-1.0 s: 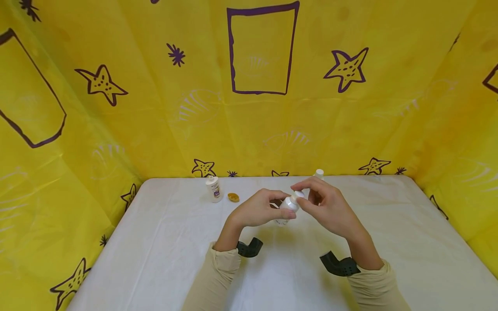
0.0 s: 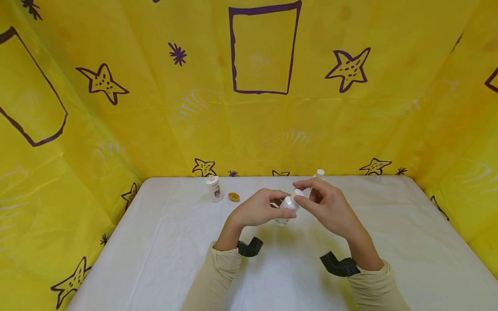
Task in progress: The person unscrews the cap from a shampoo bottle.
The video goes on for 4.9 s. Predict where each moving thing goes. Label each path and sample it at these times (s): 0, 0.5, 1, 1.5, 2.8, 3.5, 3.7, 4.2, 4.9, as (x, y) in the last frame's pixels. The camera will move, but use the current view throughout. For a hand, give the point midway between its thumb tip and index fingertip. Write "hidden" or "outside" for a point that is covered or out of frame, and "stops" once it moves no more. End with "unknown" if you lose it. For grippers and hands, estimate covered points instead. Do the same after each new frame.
small white bottle: (286, 209) (286, 209) (287, 210) (286, 208) (286, 209) (286, 211) (286, 210) (283, 207) (236, 191)
white screw cap: (298, 194) (298, 193) (299, 195) (296, 193) (299, 193) (300, 196) (300, 196) (304, 188) (277, 202)
left hand: (293, 212) (293, 212) (295, 213) (293, 211) (293, 213) (295, 213) (295, 214) (290, 210) (242, 192)
right hand: (293, 195) (293, 194) (293, 200) (293, 194) (293, 196) (292, 199) (293, 201) (297, 192) (275, 204)

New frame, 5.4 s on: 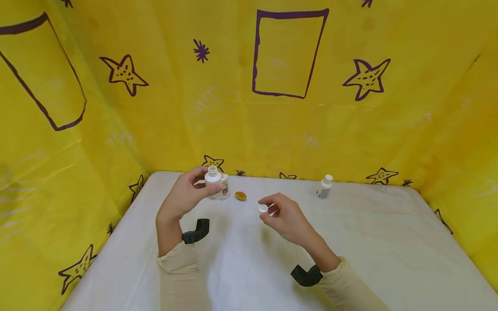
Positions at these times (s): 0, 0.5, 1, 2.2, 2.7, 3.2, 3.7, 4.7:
small white bottle: (213, 182) (207, 193) (213, 199) (213, 204) stops
white screw cap: (263, 208) (239, 216) (233, 208) (231, 210) stops
left hand: (216, 182) (209, 192) (213, 200) (214, 206) (211, 200) (208, 183) (238, 163) (301, 178)
right hand: (256, 212) (233, 220) (228, 212) (226, 214) (226, 216) (243, 212) (278, 194) (324, 179)

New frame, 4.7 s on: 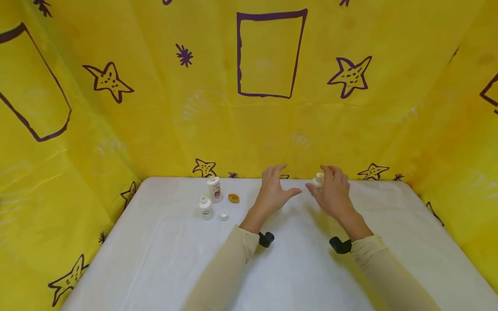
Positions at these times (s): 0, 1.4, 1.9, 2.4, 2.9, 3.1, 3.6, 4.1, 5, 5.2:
white bottle with gray label: (317, 184) (316, 187) (314, 188) (312, 192) (306, 192) (303, 192) (294, 193) (285, 197) stops
white screw cap: (320, 176) (319, 176) (318, 179) (314, 180) (307, 177) (304, 178) (296, 179) (290, 185) stops
left hand: (291, 178) (316, 184) (315, 187) (313, 188) (309, 188) (306, 190) (299, 192) (289, 198) stops
right hand: (314, 177) (316, 176) (314, 179) (310, 180) (304, 178) (301, 178) (293, 178) (285, 184) stops

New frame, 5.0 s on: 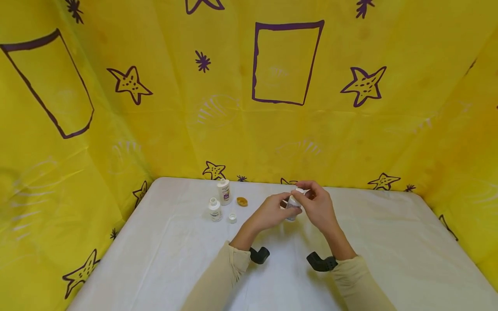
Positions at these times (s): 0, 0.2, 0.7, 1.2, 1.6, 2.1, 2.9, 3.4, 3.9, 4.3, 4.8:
white bottle with gray label: (293, 205) (293, 204) (296, 203) (290, 204) (291, 202) (292, 205) (293, 210) (292, 217) stops
white screw cap: (300, 192) (301, 190) (306, 188) (303, 195) (304, 192) (305, 194) (304, 199) (301, 201) (300, 200) (303, 202) (304, 202)
left hand: (299, 206) (300, 204) (304, 202) (298, 207) (301, 206) (303, 208) (301, 213) (296, 222) (294, 220) (298, 222) (299, 220)
right hand: (293, 190) (295, 189) (300, 189) (298, 197) (300, 194) (299, 196) (299, 202) stops

